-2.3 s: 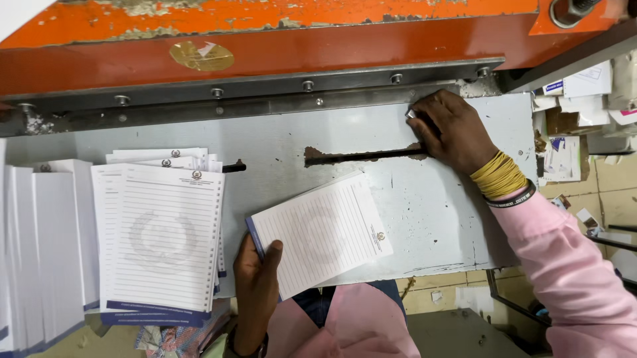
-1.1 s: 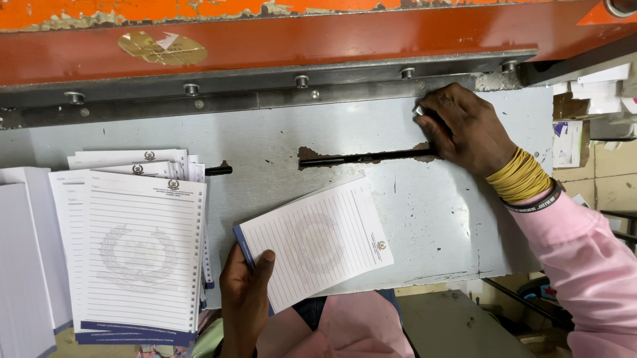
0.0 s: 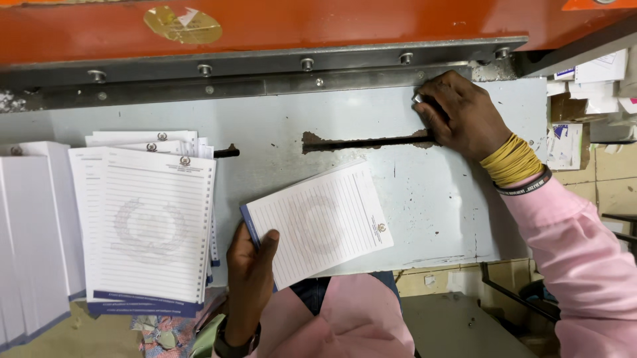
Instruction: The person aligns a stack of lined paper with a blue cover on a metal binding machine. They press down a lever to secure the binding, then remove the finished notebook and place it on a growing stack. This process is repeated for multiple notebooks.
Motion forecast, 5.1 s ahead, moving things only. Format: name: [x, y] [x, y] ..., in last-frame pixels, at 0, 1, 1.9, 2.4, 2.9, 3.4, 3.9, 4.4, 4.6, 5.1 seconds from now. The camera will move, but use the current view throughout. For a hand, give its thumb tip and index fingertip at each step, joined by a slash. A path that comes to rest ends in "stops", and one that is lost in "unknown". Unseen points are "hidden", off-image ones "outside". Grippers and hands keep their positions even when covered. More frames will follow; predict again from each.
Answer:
lined paper stack with blue edge: [318, 225] outside outside [98, 142] [327, 239] [349, 236] [349, 239] [367, 198] [347, 155] [345, 107]
slim metal utility knife: [418, 99] [454, 121] stops

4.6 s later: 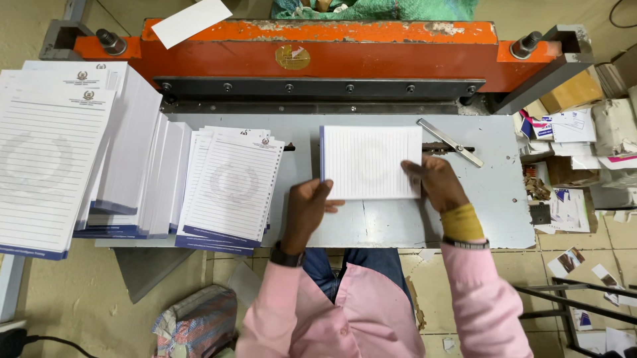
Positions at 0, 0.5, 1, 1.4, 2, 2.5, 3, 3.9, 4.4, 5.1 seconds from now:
lined paper stack with blue edge: [371, 162] [372, 125] [370, 122] [373, 122] [374, 121] [374, 122] [392, 155] [207, 195] [212, 200] [212, 200]
left hand: [329, 184]/[334, 190] [335, 136]/[332, 140] [335, 131]/[329, 135] [337, 130]/[332, 134] [338, 130]/[334, 134] [338, 133]/[334, 136] [341, 178]/[347, 192] unknown
right hand: [404, 162]/[400, 167] [408, 144]/[408, 151] [407, 142]/[400, 147] [410, 142]/[401, 145] [412, 140]/[403, 144] [409, 143]/[407, 148] [433, 192]/[420, 188] [238, 194]/[249, 214] [43, 215]/[15, 201] [59, 207]/[73, 190]

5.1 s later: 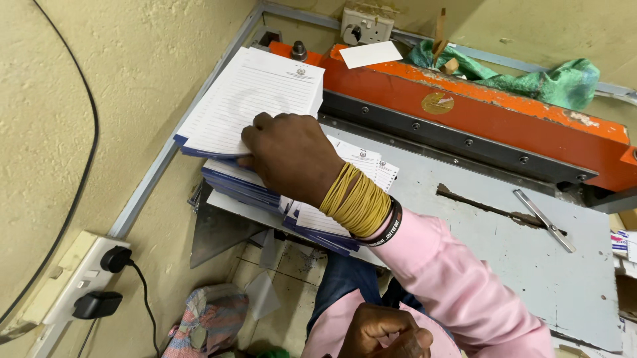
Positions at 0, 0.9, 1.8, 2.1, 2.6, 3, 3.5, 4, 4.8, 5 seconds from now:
lined paper stack with blue edge: [249, 107] [249, 102] [247, 111] [249, 113] [410, 40] [450, 246] [475, 247] [482, 249] [475, 251] [481, 257]
left hand: [431, 330]/outside [403, 310]/[406, 342] [411, 308]/[413, 342] [401, 306]/[403, 337] [401, 298]/[404, 330] [424, 254]/[418, 230] [440, 232]/[437, 234] [463, 247]/[455, 222] [449, 241]/[443, 239] [447, 240]/[444, 238]
right hand: [253, 159]/[265, 149] [255, 131]/[282, 141] [252, 174]/[265, 145] [255, 175]/[263, 151] [472, 70]/[464, 86] [428, 288]/[427, 268] [512, 257]/[507, 248] [508, 267]/[514, 251] [496, 269]/[493, 265] [499, 269]/[497, 266]

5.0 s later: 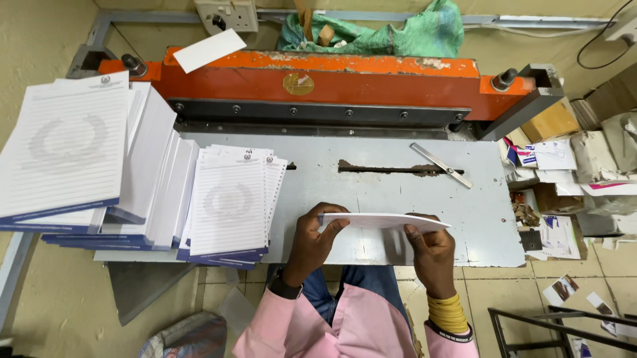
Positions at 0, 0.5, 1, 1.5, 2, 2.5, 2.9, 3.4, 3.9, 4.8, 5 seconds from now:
lined paper stack with blue edge: [384, 221] [378, 207] [370, 179] [375, 157] [395, 202] [387, 219] [386, 207] [369, 152] [372, 146] stops
left hand: [345, 216]/[345, 214] [344, 206]/[341, 207] [329, 200]/[328, 199] [341, 170]/[335, 170] [344, 186]/[343, 205] [348, 217]/[350, 217] [340, 224]/[342, 224] [338, 166]/[337, 169] [340, 157]/[338, 161] stops
right hand: [407, 225]/[407, 222] [402, 225]/[402, 230] [393, 187]/[391, 187] [412, 157]/[406, 164] [423, 212]/[417, 202] [415, 234]/[410, 240] [415, 223]/[414, 228] [401, 161]/[398, 164] stops

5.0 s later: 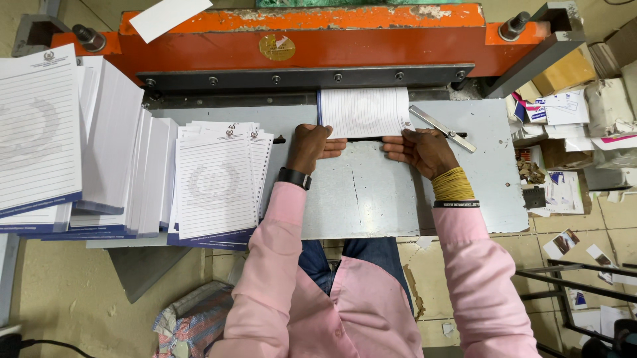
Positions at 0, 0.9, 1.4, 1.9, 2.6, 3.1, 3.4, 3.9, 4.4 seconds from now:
lined paper stack with blue edge: [365, 112] [370, 187] [371, 195] [375, 195] [368, 201] [362, 183] stops
left hand: [331, 128]/[329, 132] [330, 207]/[327, 227] [391, 215]/[377, 191] [358, 207]/[335, 182] [317, 188]/[325, 204] [355, 196]/[341, 224] [368, 212]/[351, 236] [361, 214]/[357, 235] [360, 214]/[357, 236]
right hand: [401, 130]/[394, 135] [411, 199]/[402, 202] [412, 203]/[423, 192] [425, 211]/[420, 203] [421, 222]/[415, 204] [364, 233]/[383, 198] [391, 218]/[397, 208] stops

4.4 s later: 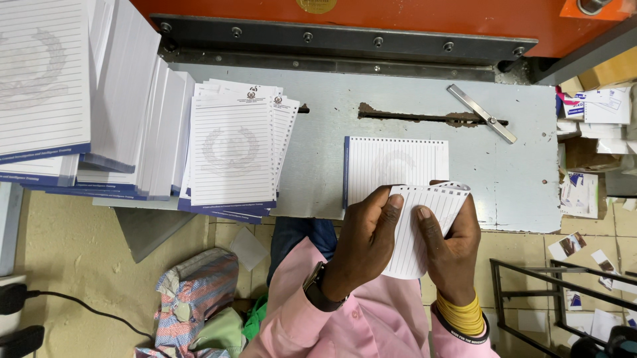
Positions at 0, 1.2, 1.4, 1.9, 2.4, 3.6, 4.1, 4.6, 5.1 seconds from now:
lined paper stack with blue edge: [396, 165] [396, 165] [396, 165] [402, 178] [378, 198] [256, 141] [240, 124] stops
lined paper stack with blue edge: [42, 72] [42, 72] [42, 72] [42, 72] [42, 72] [42, 72] [54, 64] [70, 62] [50, 22]
left hand: [399, 196]/[390, 221] [393, 202]/[392, 207] [364, 188]/[367, 218] [363, 151]/[350, 141] [351, 234]/[350, 247] [208, 189]/[226, 176] [189, 218]/[205, 190] [206, 232]/[213, 217] [228, 248]/[237, 238]
right hand: [424, 209]/[434, 196] [436, 219]/[434, 205] [514, 218]/[469, 212] [448, 177]/[451, 183] [385, 175]/[387, 161] [413, 196]/[408, 187] outside/[3, 143] [49, 171]/[34, 128] [35, 18]/[40, 33]

